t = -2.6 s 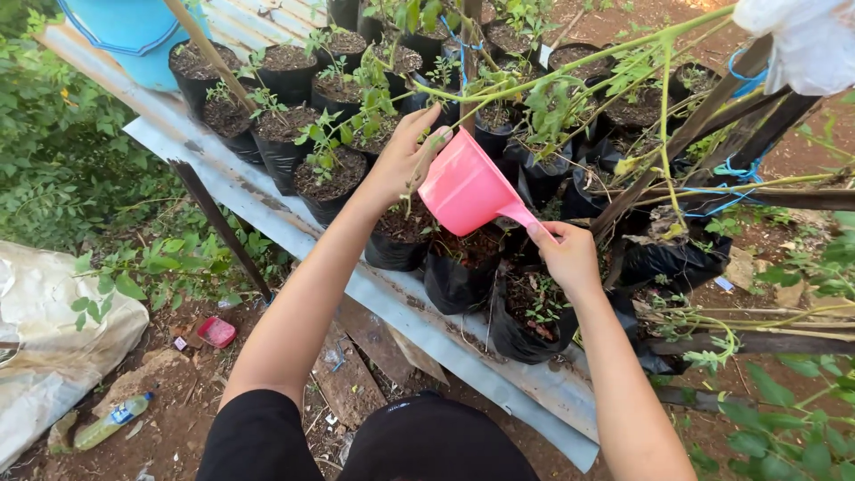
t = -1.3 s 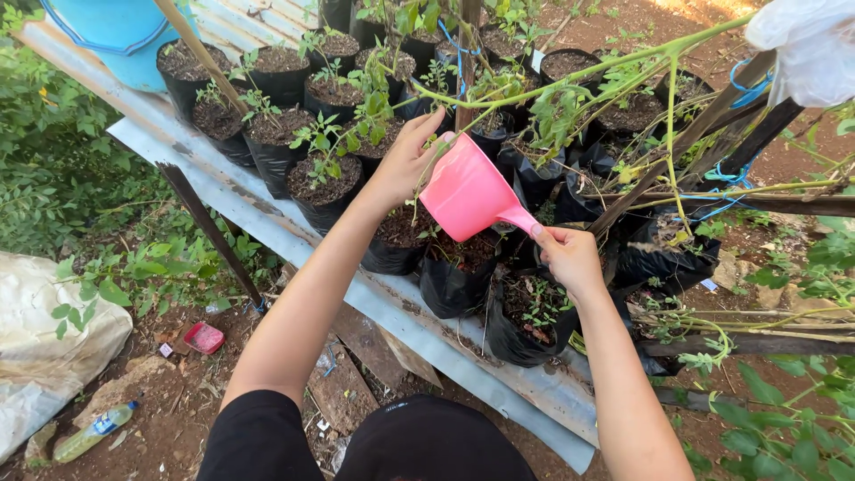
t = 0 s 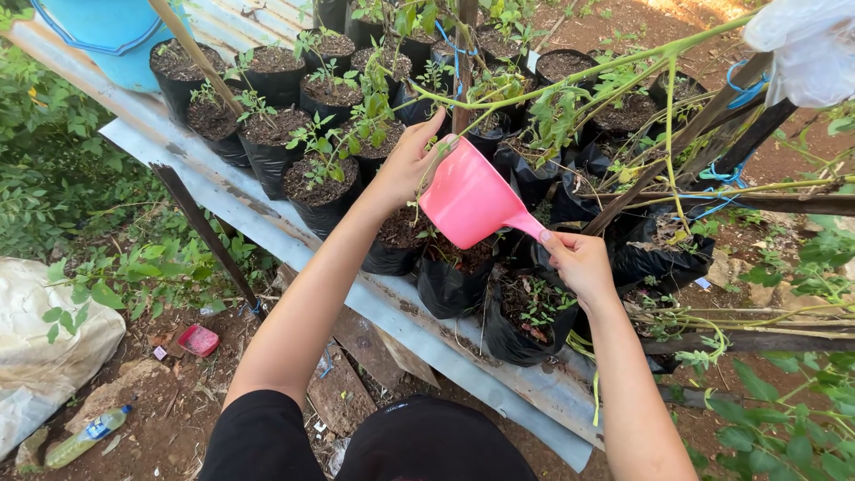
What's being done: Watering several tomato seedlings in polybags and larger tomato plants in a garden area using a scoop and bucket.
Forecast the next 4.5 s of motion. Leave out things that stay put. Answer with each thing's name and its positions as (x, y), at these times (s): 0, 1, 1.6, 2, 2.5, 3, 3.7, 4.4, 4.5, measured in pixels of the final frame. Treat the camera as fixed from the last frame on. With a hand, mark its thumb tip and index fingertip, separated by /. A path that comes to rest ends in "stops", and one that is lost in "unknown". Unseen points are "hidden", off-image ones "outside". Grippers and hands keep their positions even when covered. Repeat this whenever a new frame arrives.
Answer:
pink plastic water scoop: (470, 195) (525, 248) (607, 363) (602, 344) (610, 337) (639, 314) (680, 304) (555, 354) (537, 351)
left hand: (452, 144)/(441, 108) (475, 176)/(463, 140) (587, 322)/(581, 288) (596, 320)/(596, 286) (599, 324)/(608, 288) (584, 322)/(587, 282) (561, 322)/(563, 286) (499, 334)/(497, 302) (479, 336)/(475, 304)
right hand: (544, 236)/(539, 236) (613, 301)/(608, 293) (693, 453)/(690, 439) (662, 447)/(652, 433) (661, 443)/(647, 427) (689, 423)/(669, 416) (715, 413)/(691, 422) (637, 441)/(625, 439) (622, 438)/(607, 444)

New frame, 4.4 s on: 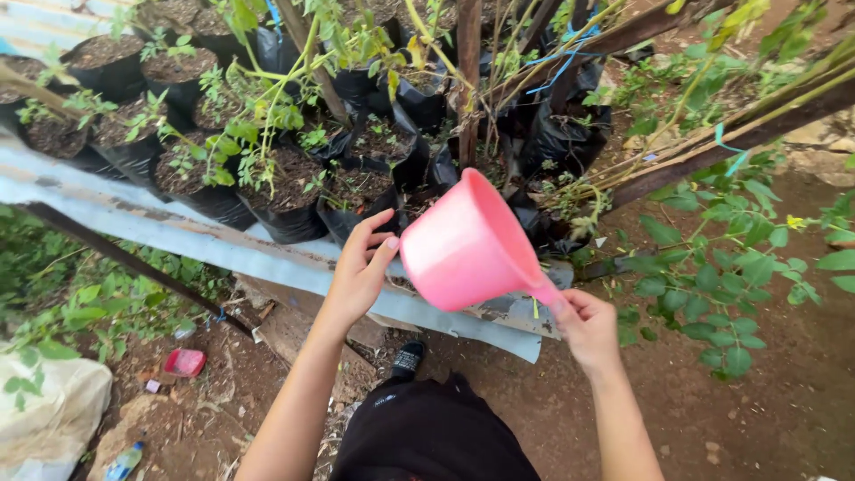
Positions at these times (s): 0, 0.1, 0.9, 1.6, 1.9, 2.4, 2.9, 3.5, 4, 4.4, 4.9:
pink plastic water scoop: (470, 247) (451, 249) (233, 252) outside outside outside outside outside outside (17, 175) (262, 328)
left hand: (393, 241)/(388, 212) (377, 249)/(370, 222) (100, 374)/(86, 347) outside outside outside outside outside outside outside (164, 306)/(196, 279)
right hand: (556, 300)/(549, 302) (541, 301)/(532, 311) (308, 303)/(306, 309) outside outside outside outside outside outside (32, 243)/(66, 248) (258, 417)/(285, 438)

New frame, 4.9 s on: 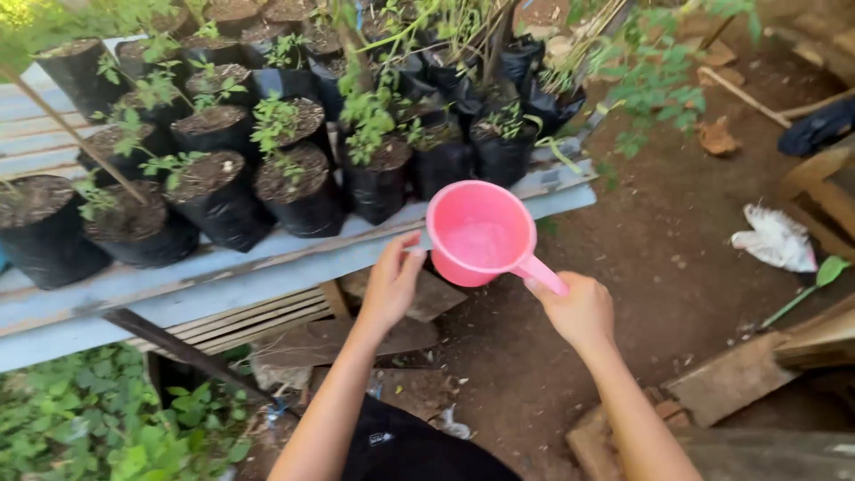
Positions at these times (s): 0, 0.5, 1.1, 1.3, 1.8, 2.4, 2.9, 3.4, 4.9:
pink plastic water scoop: (482, 235) (598, 173) (649, 95) (661, 85) (677, 46) (679, 27) (674, 32) (673, 37) (655, 36)
left hand: (419, 249)/(417, 230) (519, 187)/(515, 171) (574, 107)/(565, 97) (589, 96)/(579, 87) (612, 75)/(598, 67) (609, 75)/(595, 67) (602, 63)/(592, 56) (559, 68)/(556, 68) (545, 71)/(566, 63)
right hand: (527, 281)/(546, 289) (636, 219)/(656, 233) (694, 121)/(715, 133) (708, 101)/(730, 110) (724, 45)/(747, 43) (718, 23)/(749, 8) (720, 25)/(743, 18) (720, 33)/(739, 29) (691, 26)/(719, 15)

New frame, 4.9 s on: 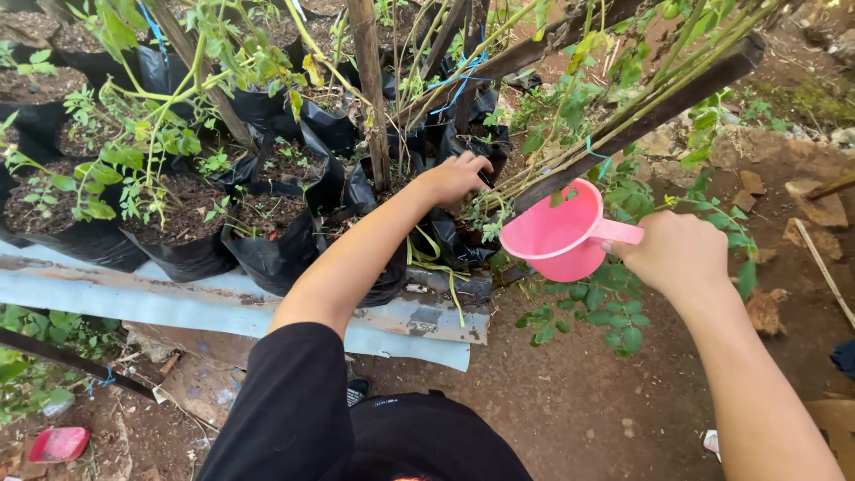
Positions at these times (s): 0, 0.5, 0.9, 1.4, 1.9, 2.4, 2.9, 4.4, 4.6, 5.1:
pink plastic water scoop: (558, 232) (558, 230) (547, 202) (533, 187) (523, 193) (526, 173) (516, 163) (499, 149) (524, 153) (586, 221)
left hand: (455, 194)/(487, 196) (442, 215)/(450, 195) (432, 235)/(436, 216) (412, 241)/(414, 222) (388, 241)/(391, 222) (364, 241)/(363, 221) (352, 243)/(351, 223) (406, 216)/(409, 210) (464, 253)/(453, 227) (455, 210)/(459, 203)
right hand: (600, 247)/(647, 250) (597, 238)/(644, 234) (595, 222)/(637, 218) (590, 208)/(625, 199) (576, 209)/(611, 202) (586, 192)/(628, 196) (585, 190)/(633, 194) (570, 151)/(600, 152) (597, 169)/(616, 161) (656, 228)/(702, 232)

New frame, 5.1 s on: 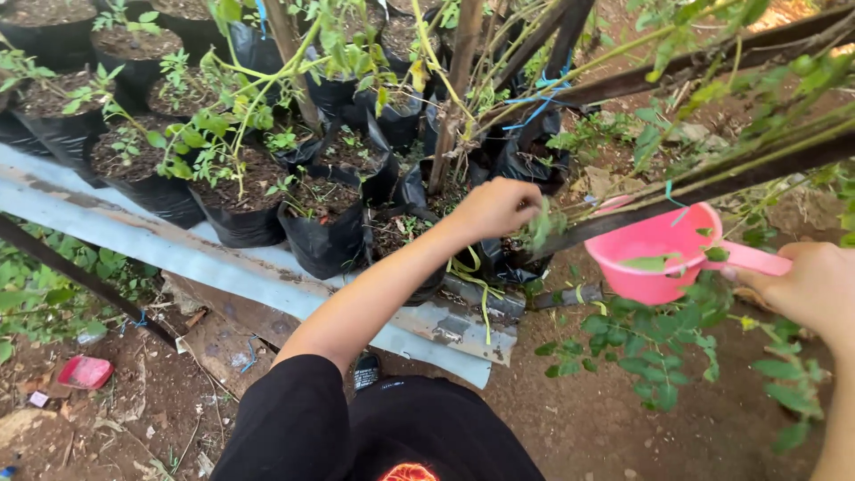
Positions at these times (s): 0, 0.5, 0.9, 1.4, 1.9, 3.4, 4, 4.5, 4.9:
pink plastic water scoop: (655, 250) (597, 293) (562, 304) (533, 303) (485, 259) (467, 241) (378, 271) (320, 171) (327, 114)
left hand: (535, 213)/(539, 208) (539, 191)/(536, 188) (533, 197)/(531, 194) (513, 224)/(500, 220) (489, 180)/(475, 205) (478, 179)/(466, 198) (328, 241)/(344, 222) (214, 179)/(236, 162) (185, 170)/(207, 159)
right hand: (730, 270)/(778, 283) (682, 309)/(709, 313) (648, 303)/(693, 323) (623, 312)/(656, 340) (557, 314)/(556, 339) (524, 306)/(522, 328) (453, 337)/(446, 323) (379, 248)/(371, 232) (362, 131)/(374, 150)

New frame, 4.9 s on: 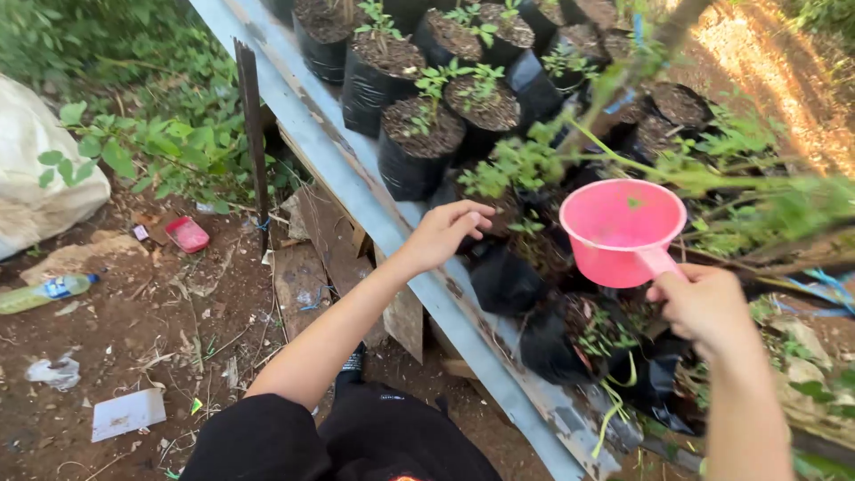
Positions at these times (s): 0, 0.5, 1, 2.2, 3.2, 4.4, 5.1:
pink plastic water scoop: (623, 232) (602, 224) (595, 222) (475, 191) (531, 109) (538, 113) (534, 100)
left hand: (478, 216)/(493, 212) (459, 186)/(473, 194) (451, 182)/(464, 192) (349, 175)/(366, 182) (363, 66)/(375, 75) stops
right hand: (654, 268)/(653, 290) (638, 233)/(645, 256) (627, 218)/(650, 241) (537, 280)/(535, 282) (498, 176)/(506, 183) (501, 172)/(511, 184) (493, 160)/(509, 174)

